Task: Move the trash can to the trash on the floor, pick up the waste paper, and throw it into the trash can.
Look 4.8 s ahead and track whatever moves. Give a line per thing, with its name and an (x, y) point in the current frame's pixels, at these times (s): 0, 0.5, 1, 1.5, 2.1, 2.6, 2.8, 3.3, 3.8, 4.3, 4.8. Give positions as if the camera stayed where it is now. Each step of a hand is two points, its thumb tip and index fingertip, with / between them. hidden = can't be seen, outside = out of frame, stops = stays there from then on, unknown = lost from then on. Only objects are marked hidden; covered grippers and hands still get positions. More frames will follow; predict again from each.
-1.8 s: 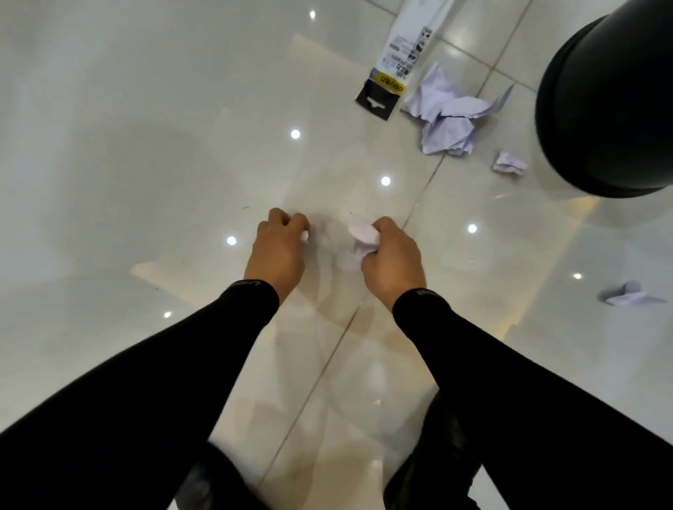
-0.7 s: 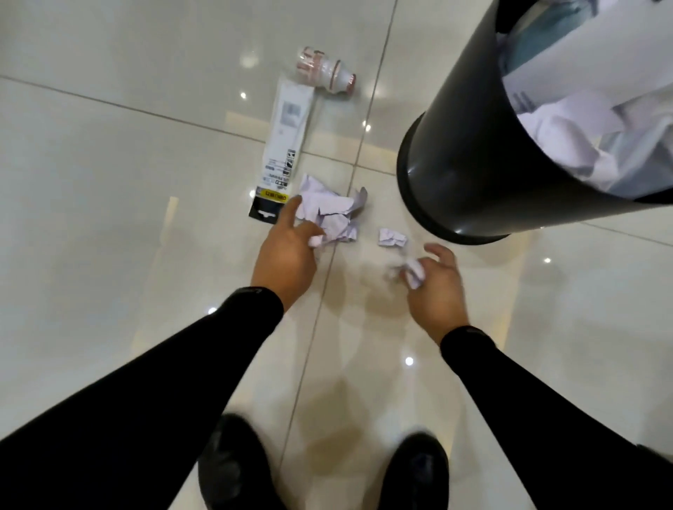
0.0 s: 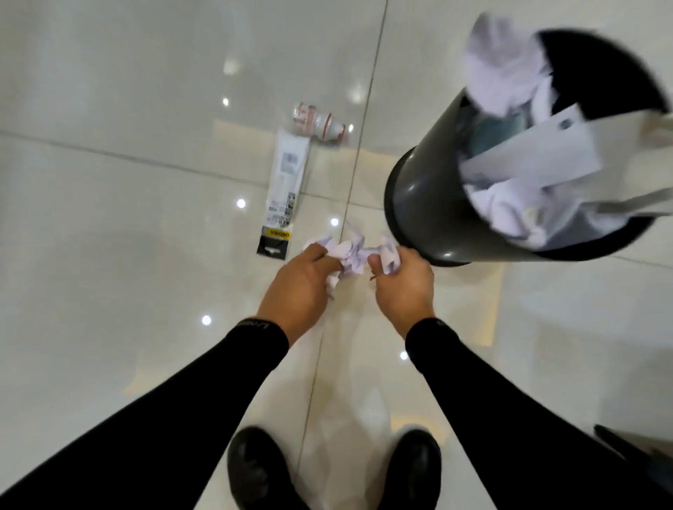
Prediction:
black trash can: (520, 158) (520, 158) (520, 158) (520, 158) (520, 158) (520, 158) (520, 158) (520, 158) (520, 158) (445, 223) (453, 205)
long clear plastic package: (284, 195) (284, 195) (284, 195) (284, 195) (284, 195) (285, 137) (287, 97) outside (613, 68) (520, 133) (499, 125)
small white and red bottle: (319, 123) (319, 123) (319, 123) (319, 123) (319, 123) (298, 134) (307, 79) hidden hidden hidden hidden
large crumpled white paper: (342, 256) (655, 9) (628, 47) outside hidden hidden hidden hidden hidden hidden hidden
small crumpled paper wad: (388, 263) (388, 263) (388, 263) (388, 263) (388, 263) (361, 218) (370, 140) hidden hidden hidden hidden
folded white paper scrap: (388, 257) outside hidden hidden hidden hidden hidden hidden hidden hidden hidden
tiny white paper wad: (332, 281) (619, 121) hidden hidden hidden hidden hidden hidden hidden hidden hidden
left hand: (316, 293)/(335, 283) (599, 121)/(607, 116) (590, 99)/(577, 66) outside (294, 196)/(260, 178) (280, 142)/(268, 158) (302, 81)/(287, 95) outside (515, 140)/(514, 110) (615, 29)/(597, 48) (329, 259)/(320, 260)
right hand: (374, 256)/(374, 263) outside/(664, 112) (605, 96)/(599, 94) outside (375, 250)/(414, 269) (353, 209)/(345, 215) (370, 130)/(358, 137) outside (537, 147)/(517, 135) (549, 243)/(530, 252) (540, 248)/(529, 249)

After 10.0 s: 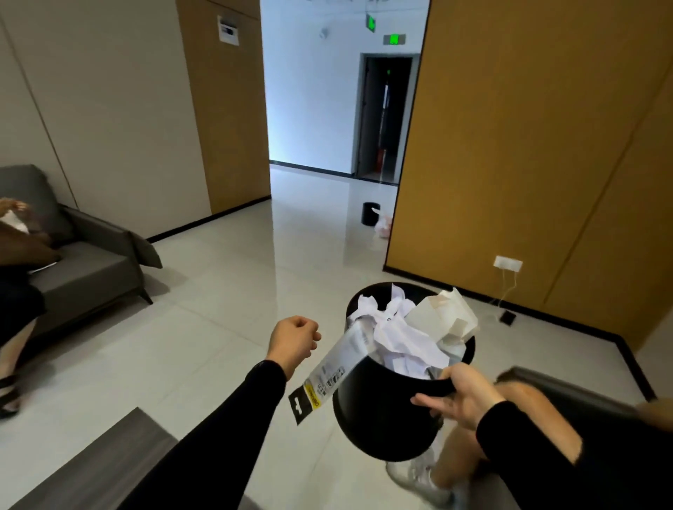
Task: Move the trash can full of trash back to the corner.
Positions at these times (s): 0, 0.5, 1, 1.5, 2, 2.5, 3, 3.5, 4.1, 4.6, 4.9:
black trash can: (400, 373) (379, 276) (341, 216) (327, 190) (317, 174) (316, 159) (329, 151) (345, 156) (363, 161) (370, 169) (375, 173)
long clear plastic package: (330, 373) (335, 278) (314, 218) (304, 190) (296, 175) (301, 159) (317, 151) (334, 155) hidden hidden hidden
long white paper strip: (408, 343) (382, 257) (344, 205) (327, 181) (319, 168) (319, 155) (331, 148) (348, 154) (366, 159) (372, 168) (375, 173)
left hand: (312, 326)/(320, 331) (315, 253)/(320, 255) (304, 197)/(307, 199) (296, 174)/(298, 176) (293, 161)/(295, 163) (299, 150)/(301, 152) (315, 144)/(316, 146) (334, 153)/(335, 154) (361, 157)/(362, 161) (369, 153)/(368, 157) (382, 165)/(379, 165)
right hand: (440, 389)/(433, 376) (403, 278)/(398, 275) (355, 218)/(352, 215) (335, 189)/(334, 189) (324, 171)/(324, 175) (321, 161)/(320, 159) (333, 153)/(332, 151) (347, 157)/(348, 158) (360, 163)/(361, 165) (365, 170)/(366, 171) (367, 175)/(368, 173)

